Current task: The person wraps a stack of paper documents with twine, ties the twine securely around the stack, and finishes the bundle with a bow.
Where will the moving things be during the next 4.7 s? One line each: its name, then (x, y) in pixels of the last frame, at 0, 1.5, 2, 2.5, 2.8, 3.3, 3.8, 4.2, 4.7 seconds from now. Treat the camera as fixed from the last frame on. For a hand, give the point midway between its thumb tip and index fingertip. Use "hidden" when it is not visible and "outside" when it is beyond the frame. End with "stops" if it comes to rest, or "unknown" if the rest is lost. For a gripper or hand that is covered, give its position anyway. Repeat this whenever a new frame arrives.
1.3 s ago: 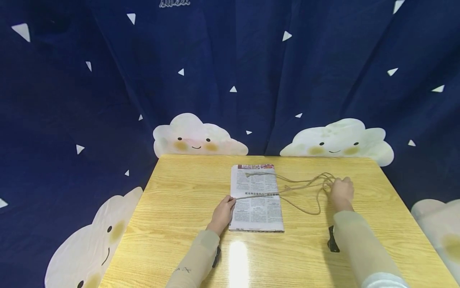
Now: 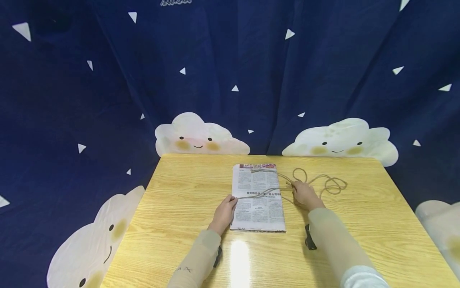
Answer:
long brown twine: (289, 189) (301, 192) (300, 191) (301, 192) (301, 192) (303, 192) (302, 190) (295, 188) (280, 188)

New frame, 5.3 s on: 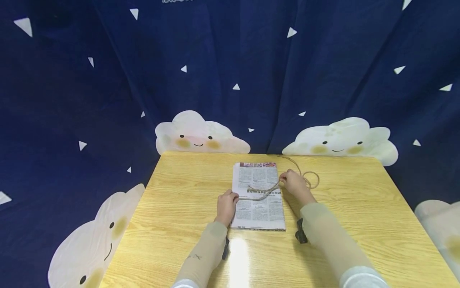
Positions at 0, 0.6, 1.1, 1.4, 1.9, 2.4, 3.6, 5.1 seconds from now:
left hand: (241, 198) (241, 198) (240, 199) (241, 198) (240, 196) (241, 196) (254, 209) (236, 212)
right hand: (282, 179) (292, 179) (294, 175) (294, 176) (280, 181) (267, 192) (307, 189) (309, 196)

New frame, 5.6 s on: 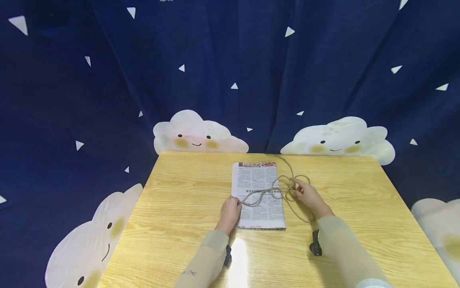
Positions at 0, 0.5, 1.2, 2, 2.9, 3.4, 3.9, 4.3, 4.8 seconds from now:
long brown twine: (276, 190) (274, 190) (268, 193) (267, 192) (261, 194) (259, 194) (259, 195) (259, 195) (259, 199)
left hand: (242, 206) (234, 208) (208, 207) (237, 201) (208, 201) (201, 195) (206, 194) (213, 193) (233, 196)
right hand: (294, 186) (300, 191) (308, 192) (291, 193) (298, 192) (298, 194) (298, 196) (297, 195) (291, 194)

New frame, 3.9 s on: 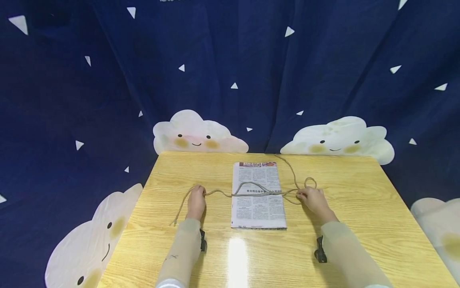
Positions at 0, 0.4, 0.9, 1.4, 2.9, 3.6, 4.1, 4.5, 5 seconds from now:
left hand: (207, 194) (213, 193) (233, 195) (225, 199) (236, 197) (225, 200) (214, 199) (208, 199) (216, 197)
right hand: (299, 196) (297, 194) (291, 194) (294, 193) (287, 194) (292, 195) stops

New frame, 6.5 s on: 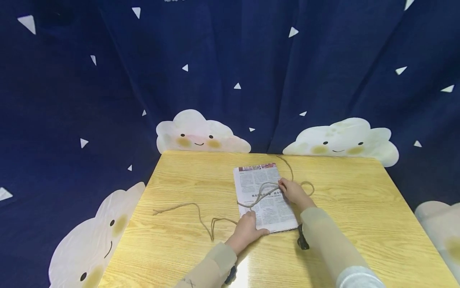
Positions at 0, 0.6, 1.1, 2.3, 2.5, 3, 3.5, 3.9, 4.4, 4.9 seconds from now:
left hand: (264, 224) (251, 218) (237, 201) (240, 202) (239, 204) (239, 206) (234, 200) (232, 198) (227, 203) (226, 205)
right hand: (281, 185) (288, 193) (287, 207) (305, 190) (307, 192) (305, 197) (303, 211) (305, 206) (307, 207) (306, 210)

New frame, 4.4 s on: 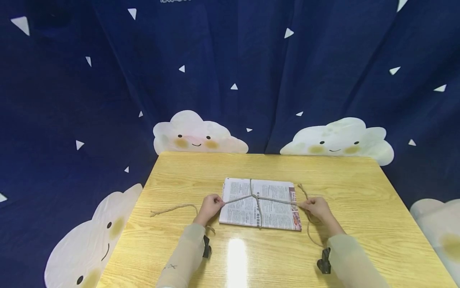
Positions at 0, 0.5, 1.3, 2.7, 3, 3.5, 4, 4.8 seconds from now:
stack of folded newspapers: (260, 203) (260, 205) (261, 206) (262, 196) (263, 191) (266, 195) (267, 203) (266, 203)
left hand: (225, 204) (223, 205) (225, 205) (224, 193) (224, 191) (226, 187) (231, 195) (213, 199)
right hand: (304, 207) (303, 210) (301, 210) (300, 200) (304, 195) (305, 189) (306, 196) (310, 202)

